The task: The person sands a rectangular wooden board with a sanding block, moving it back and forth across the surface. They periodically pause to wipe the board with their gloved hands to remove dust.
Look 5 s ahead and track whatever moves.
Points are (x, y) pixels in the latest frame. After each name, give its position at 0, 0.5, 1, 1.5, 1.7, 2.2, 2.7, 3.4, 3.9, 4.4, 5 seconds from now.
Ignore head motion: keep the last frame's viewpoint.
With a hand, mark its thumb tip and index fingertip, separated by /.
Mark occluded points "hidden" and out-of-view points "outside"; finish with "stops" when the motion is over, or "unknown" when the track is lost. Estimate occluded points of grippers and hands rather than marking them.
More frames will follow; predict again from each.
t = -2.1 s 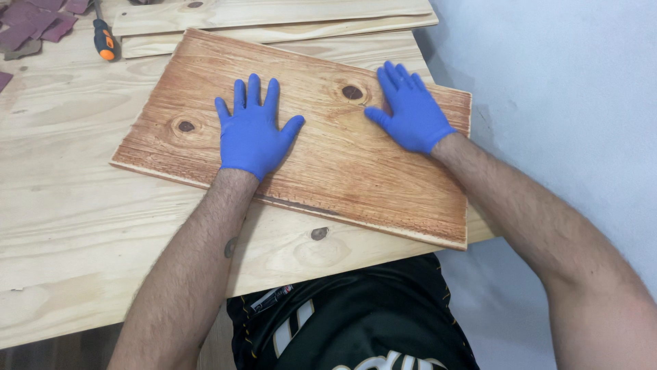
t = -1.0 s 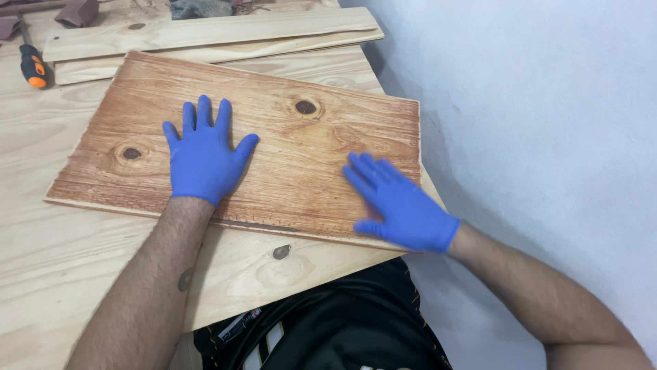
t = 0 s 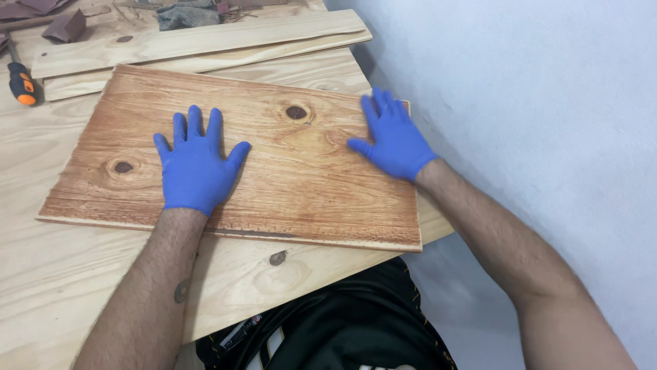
stained rectangular wooden board: (245, 157) (248, 160) (252, 158) (259, 160) (257, 161) (258, 160) (254, 160) (253, 160) (256, 161) (255, 159) (254, 153)
maroon sandpaper piece: hidden hidden hidden (302, 203) (314, 206) (315, 102) (235, 184) (306, 184) (266, 240) (348, 247) (383, 219)
left hand: (247, 140)/(216, 113) (246, 141)/(216, 113) (246, 140)/(217, 114) (268, 153)/(260, 128) (331, 206)/(322, 164) (354, 109)/(324, 76) (277, 196)/(261, 145) (331, 199)/(328, 148) (293, 246)/(276, 184) (372, 259)/(361, 194) (409, 272)/(403, 196)
right hand: (345, 144)/(360, 102) (362, 139)/(374, 100) (331, 206)/(325, 150) (294, 244)/(284, 172) (354, 243)/(354, 178) (383, 231)/(389, 185) (387, 224)/(393, 186) (386, 223)/(391, 186) (388, 223)/(390, 186) (398, 231)/(398, 181) (439, 220)/(405, 177)

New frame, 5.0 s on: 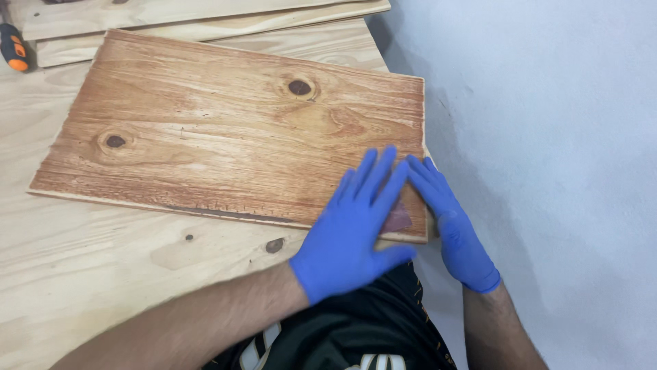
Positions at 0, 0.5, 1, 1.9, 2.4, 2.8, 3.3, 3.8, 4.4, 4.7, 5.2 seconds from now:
stained rectangular wooden board: (248, 133) (255, 138) (246, 137) (262, 140) stops
maroon sandpaper piece: (388, 208) (389, 201) (378, 148) (401, 95) (356, 170) (391, 133) (398, 131) (405, 129) (407, 173) (419, 88) (421, 129)
left hand: (413, 264)/(411, 184) (158, 338)/(121, 278) (174, 341)/(191, 266) (117, 105)/(94, 116) (123, 110)/(96, 115) stops
right hand: (450, 213)/(414, 163) (418, 216)/(396, 179) (349, 209)/(345, 144) (355, 134)/(367, 81) (338, 231)/(336, 157) (354, 189)/(373, 124) (373, 120)/(396, 73) (364, 181)/(378, 119) (369, 229)/(382, 156) (387, 125)/(413, 79) (377, 174)/(399, 115)

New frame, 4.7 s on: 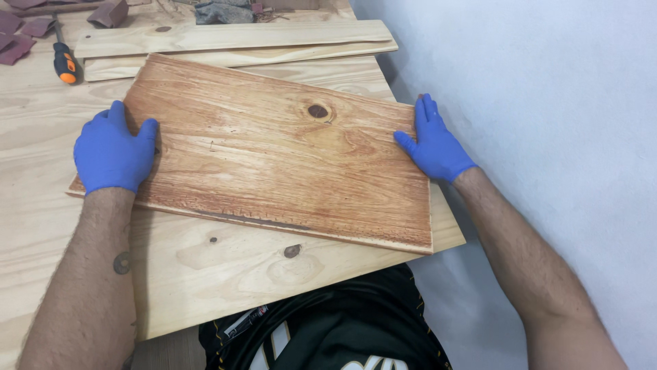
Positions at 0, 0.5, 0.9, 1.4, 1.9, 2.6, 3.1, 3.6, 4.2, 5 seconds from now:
stained rectangular wooden board: (268, 152) (271, 150) (272, 148) (275, 150) (284, 149) (295, 176) (301, 176) (297, 176) (305, 179) (305, 176)
maroon sandpaper piece: (423, 109) (425, 144) (370, 166) (366, 103) (347, 120) (223, 94) (200, 144) (180, 192) (186, 191) (234, 92)
left hand: (150, 120)/(123, 123) (152, 119)/(125, 122) (152, 117)/(125, 121) (155, 116)/(126, 119) (169, 122)/(135, 112) (177, 128)/(150, 104) (165, 117)/(157, 98) (150, 120)/(161, 105) (157, 117)/(160, 105) (157, 114)/(159, 101)
right hand: (394, 140)/(417, 101) (384, 184)/(405, 132) (350, 226)/(361, 158) (330, 151)/(348, 100) (322, 182)/(324, 128) (212, 156)/(210, 104) (210, 200)/(198, 154) (215, 241)/(182, 198) (212, 249)/(188, 198) (232, 152)/(222, 111)

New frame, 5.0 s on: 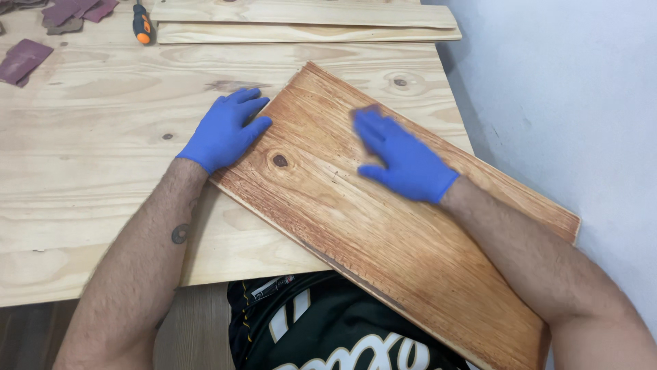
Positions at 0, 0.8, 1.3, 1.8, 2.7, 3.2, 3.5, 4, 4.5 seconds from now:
maroon sandpaper piece: (369, 121) (302, 215) (314, 203) (294, 188) (292, 194) (319, 206) (235, 168) (252, 154) (269, 129)
left hand: (271, 117)/(271, 101) (273, 116)/(272, 99) (273, 120)/(274, 98) (335, 264)/(324, 192) (348, 259)/(321, 187) (356, 265)/(331, 196) (320, 208)/(275, 155) (324, 204)/(292, 150) (316, 183)/(297, 129)
right hand: (354, 185)/(345, 134) (329, 277)/(296, 208) (340, 267)/(301, 197) (380, 134)/(394, 93) (386, 136)/(397, 96) (386, 136)/(397, 95) stops

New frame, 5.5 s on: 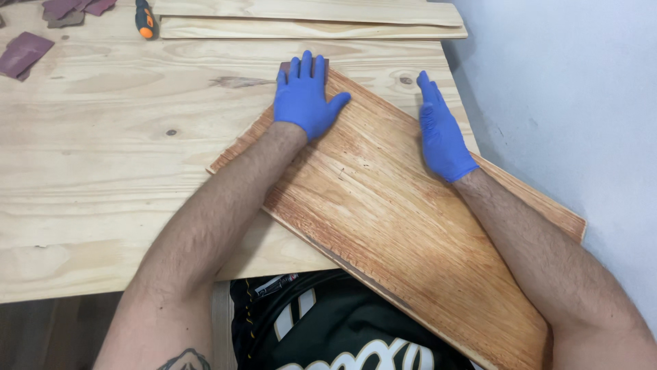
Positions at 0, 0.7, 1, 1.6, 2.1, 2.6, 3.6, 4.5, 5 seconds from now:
maroon sandpaper piece: (305, 73) (400, 142) (318, 76) (348, 96) (347, 104) (336, 127) (297, 167) (288, 179) (331, 209)
left hand: (362, 105)/(335, 62) (408, 192)/(420, 142) (373, 112)/(354, 70) (394, 149)/(384, 99) (391, 162)/(385, 111) (376, 198)/(373, 142) (332, 256)/(335, 182) (324, 257)/(312, 183) (332, 279)/(333, 204)
right hand: (425, 105)/(422, 75) (475, 84)/(431, 69) (479, 87)/(431, 69) (474, 86)/(427, 70) (479, 84)/(421, 76) (386, 131)/(380, 106) (378, 139)/(379, 102) stops

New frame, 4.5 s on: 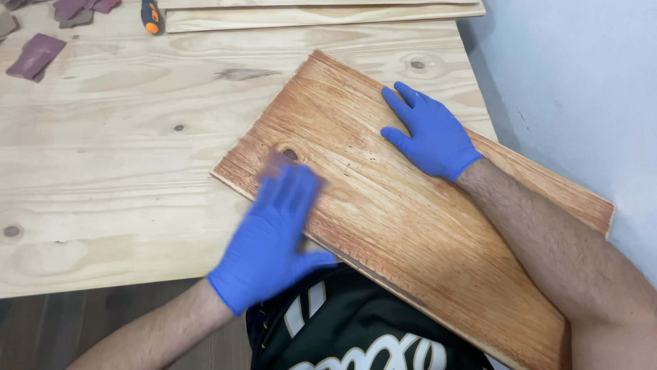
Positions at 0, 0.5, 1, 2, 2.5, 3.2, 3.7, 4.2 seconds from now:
stained rectangular wooden board: (412, 201) (413, 200) (408, 201) (409, 197) (400, 199) stops
maroon sandpaper piece: (293, 178) (339, 207) (382, 174) (317, 59) (425, 117) (379, 146) (360, 148) (366, 121)
left hand: (333, 256)/(317, 181) (342, 280)/(340, 201) (383, 224)/(386, 156) (292, 85)/(283, 65) (289, 88)/(281, 73) (294, 92)/(280, 76) stops
right hand: (385, 131)/(386, 89) (386, 131)/(387, 89) (381, 127)/(386, 90) (291, 107)/(307, 62) (393, 167)/(406, 116) (361, 201)/(375, 134) (354, 200)/(357, 136) (346, 174)/(353, 118)

